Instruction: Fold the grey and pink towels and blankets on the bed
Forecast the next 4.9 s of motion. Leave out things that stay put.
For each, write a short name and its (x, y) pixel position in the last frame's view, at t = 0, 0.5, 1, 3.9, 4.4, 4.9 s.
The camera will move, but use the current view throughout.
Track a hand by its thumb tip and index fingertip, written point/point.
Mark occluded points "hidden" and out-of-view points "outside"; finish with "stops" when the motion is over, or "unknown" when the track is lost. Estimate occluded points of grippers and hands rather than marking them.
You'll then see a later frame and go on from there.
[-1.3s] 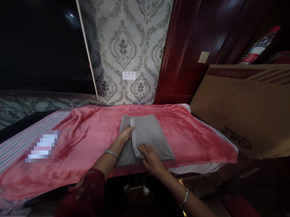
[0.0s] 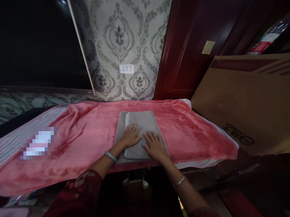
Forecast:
grey towel: (140, 134) (140, 134) (140, 134) (131, 122) (132, 129) (132, 129)
left hand: (142, 137)/(142, 128) (118, 162)/(130, 151) (124, 149)/(134, 145) (114, 129)/(118, 126) (127, 127)/(129, 119) (139, 122)/(142, 117)
right hand: (144, 144)/(144, 134) (161, 161)/(151, 147) (145, 158)/(136, 142) (147, 123)/(145, 119) (134, 133)/(135, 123) (130, 140)/(131, 129)

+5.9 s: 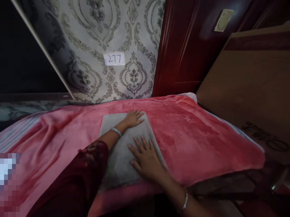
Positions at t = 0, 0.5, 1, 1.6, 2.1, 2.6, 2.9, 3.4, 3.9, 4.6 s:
grey towel: (128, 146) (128, 146) (127, 146) (127, 150) (127, 149) (127, 143) (127, 151) (155, 202) (158, 196) (147, 161)
left hand: (143, 121)/(144, 114) (135, 143)/(138, 132) (96, 164)/(93, 153) (101, 177)/(100, 172) (99, 169)/(101, 166) (102, 167)/(103, 158) (101, 176)/(103, 166) (106, 164)/(101, 153) (138, 146)/(131, 144) (117, 157)/(115, 156)
right hand: (130, 163)/(128, 146) (130, 188)/(123, 171) (166, 164)/(164, 151) (157, 156)/(157, 155) (153, 164)/(153, 156) (135, 163)/(135, 155) (137, 167)/(140, 153) (194, 215)/(188, 196) outside/(191, 196) (178, 142)/(176, 138)

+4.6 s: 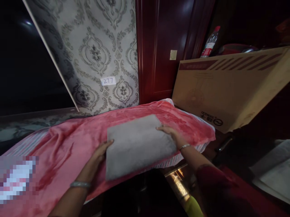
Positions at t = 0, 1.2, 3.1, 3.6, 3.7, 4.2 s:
grey towel: (138, 145) (141, 142) outside outside outside outside
left hand: (117, 143)/(116, 144) (131, 147)/(129, 141) outside outside (288, 139)/outside outside
right hand: (156, 128)/(156, 127) (168, 150)/(161, 162) unknown

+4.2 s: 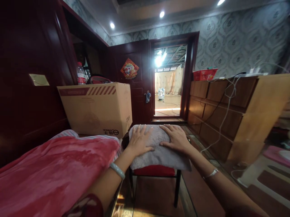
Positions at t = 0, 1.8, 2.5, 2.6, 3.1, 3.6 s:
pink fleece blanket: (52, 175) outside outside outside outside hidden

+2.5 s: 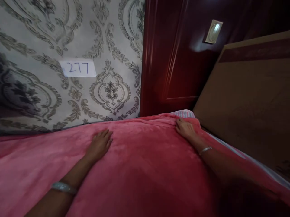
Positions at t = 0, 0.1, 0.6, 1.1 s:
right hand: (177, 125)/(176, 123) (179, 127)/(177, 122) (183, 112)/(183, 109) unknown

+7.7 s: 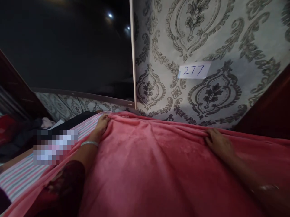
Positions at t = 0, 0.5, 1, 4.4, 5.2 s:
pink fleece blanket: (156, 169) (157, 166) (159, 166) outside (183, 169)
left hand: (114, 117)/(112, 117) (120, 121)/(119, 119) (120, 117)/(119, 117) outside outside
right hand: (205, 136)/(202, 134) (204, 140)/(206, 144) (206, 146)/(210, 146) unknown

